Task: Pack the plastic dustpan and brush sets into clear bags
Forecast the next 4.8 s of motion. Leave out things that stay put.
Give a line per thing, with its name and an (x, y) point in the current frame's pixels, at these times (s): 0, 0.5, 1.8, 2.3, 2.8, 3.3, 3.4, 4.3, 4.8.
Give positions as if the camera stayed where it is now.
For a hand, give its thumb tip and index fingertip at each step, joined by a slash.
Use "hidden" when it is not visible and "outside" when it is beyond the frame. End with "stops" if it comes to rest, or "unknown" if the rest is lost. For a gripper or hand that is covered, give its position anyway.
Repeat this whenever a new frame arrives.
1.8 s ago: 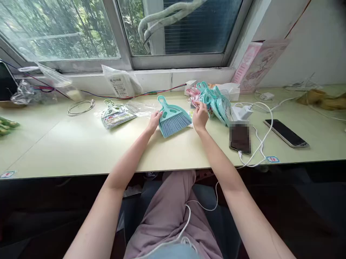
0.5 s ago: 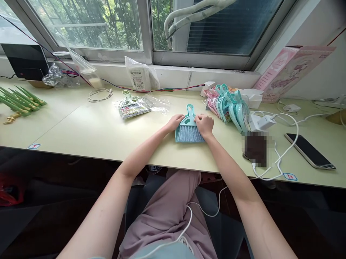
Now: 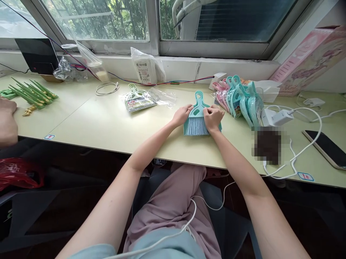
teal plastic dustpan: (197, 119) (192, 110) (189, 121) (189, 121) (189, 121) (189, 121) (189, 121) (182, 120) (191, 104)
teal hand brush with blue bristles: (198, 117) (210, 114) (216, 123) (216, 123) (215, 123) (216, 123) (215, 122) (208, 126) (209, 127)
left hand: (193, 106)/(195, 110) (183, 104)/(185, 104) (150, 108)/(150, 103) (153, 107)/(151, 101) (153, 106)/(152, 100) (145, 97)/(140, 89) (145, 98)/(139, 89) (177, 107)/(177, 108) (179, 102)/(177, 99)
right hand: (206, 108)/(203, 115) (217, 100)/(205, 108) (217, 110)/(216, 114) (218, 110)/(215, 114) (217, 111)/(215, 114) (218, 111)/(215, 114) (217, 111)/(216, 112) (218, 110)/(216, 113) (216, 120)/(212, 117)

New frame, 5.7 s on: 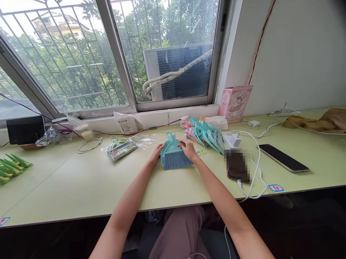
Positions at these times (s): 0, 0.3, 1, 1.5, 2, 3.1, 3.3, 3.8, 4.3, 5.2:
teal plastic dustpan: (171, 147) (175, 153) (176, 155) (177, 154) (178, 153) (168, 145) (170, 145) (171, 146) (175, 148) (170, 146)
teal hand brush with blue bristles: (176, 152) (175, 153) (176, 153) (177, 152) (178, 151) (169, 145) (171, 146) (171, 146) (175, 148) (170, 146)
colorful printed label card: (201, 153) (201, 153) (201, 153) (201, 153) (201, 153) (193, 162) (184, 158) (177, 165) (189, 183) (179, 179)
left hand: (165, 144)/(166, 145) (170, 148)/(170, 147) (171, 147)/(172, 150) (172, 147)/(173, 149) (172, 146)/(171, 150) (164, 146)/(163, 145) (165, 148)/(166, 146) (166, 148)/(165, 147) (169, 150)/(169, 151) (167, 149)/(166, 145)
right hand: (179, 144)/(176, 142) (179, 145)/(176, 143) (177, 147)/(177, 145) (177, 146)/(180, 145) (179, 144)/(180, 142) (196, 167)/(188, 152) (186, 163)/(185, 155) (179, 172)/(174, 162) (173, 171)/(168, 169) (179, 168)/(180, 164)

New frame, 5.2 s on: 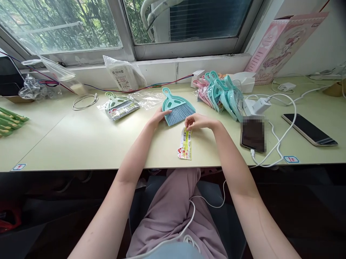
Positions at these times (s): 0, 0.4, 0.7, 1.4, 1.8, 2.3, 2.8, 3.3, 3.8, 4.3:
colorful printed label card: (185, 143) (181, 141) (180, 141) (179, 142) (179, 141) (178, 142) (179, 142) (182, 144) stops
right hand: (186, 132)/(187, 128) (183, 129)/(177, 118) (182, 129)/(176, 120) (182, 130)/(176, 120) (182, 129)/(179, 125) (182, 130)/(176, 120) (181, 130)/(177, 123) (183, 131)/(179, 127) (182, 131)/(177, 121) (184, 131)/(177, 123)

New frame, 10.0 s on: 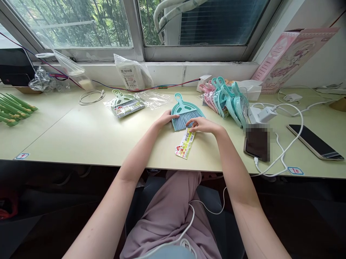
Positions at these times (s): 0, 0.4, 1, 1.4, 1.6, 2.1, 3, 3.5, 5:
teal plastic dustpan: (186, 112) (184, 110) (184, 111) (185, 111) (184, 111) (184, 110) (182, 105) (183, 101) (178, 102)
teal hand brush with blue bristles: (185, 113) (183, 111) (184, 111) (184, 111) (183, 111) (183, 111) (182, 105) (183, 102) (177, 102)
colorful printed label card: (185, 143) (186, 144) (184, 144) (184, 147) (181, 131) (189, 120) (186, 113) (188, 109) (183, 109)
left hand: (181, 116)/(180, 114) (178, 115)/(178, 111) (179, 115)/(179, 112) (179, 115)/(178, 112) (180, 115)/(179, 113) (180, 110)/(178, 110) (181, 114)/(176, 105) (181, 111)/(177, 101) (176, 111)/(170, 101)
right hand: (190, 131)/(186, 127) (190, 132)/(187, 129) (188, 132)/(183, 123) (186, 135)/(184, 132) (186, 122)/(188, 121) (198, 114)/(199, 114) (203, 107)/(211, 103) (185, 112)/(186, 118) (184, 127)/(186, 129)

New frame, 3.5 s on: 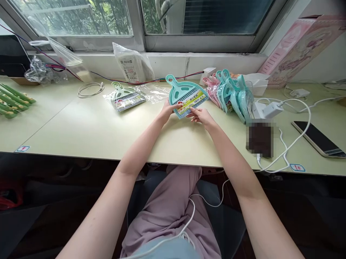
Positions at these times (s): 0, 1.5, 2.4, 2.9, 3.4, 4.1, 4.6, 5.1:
teal plastic dustpan: (186, 95) (180, 95) (185, 98) (187, 99) (183, 98) (177, 96) (178, 97) (181, 95)
teal hand brush with blue bristles: (185, 96) (180, 96) (184, 98) (187, 99) (182, 98) (176, 97) (177, 97) (181, 96)
colorful printed label card: (191, 103) (185, 104) (188, 106) (190, 108) (186, 106) (181, 104) (182, 104) (185, 103)
left hand: (183, 105)/(179, 95) (178, 105)/(172, 95) (181, 107)/(176, 97) (183, 109)/(179, 98) (180, 107)/(174, 99) (175, 104)/(168, 97) (176, 105)/(169, 98) (178, 104)/(173, 98)
right hand: (188, 106)/(188, 113) (187, 122)/(188, 124) (189, 115)/(190, 119) (188, 112)/(190, 114) (187, 118)/(187, 120) (178, 143)/(179, 142) (164, 134)/(161, 135) (183, 111)/(184, 117)

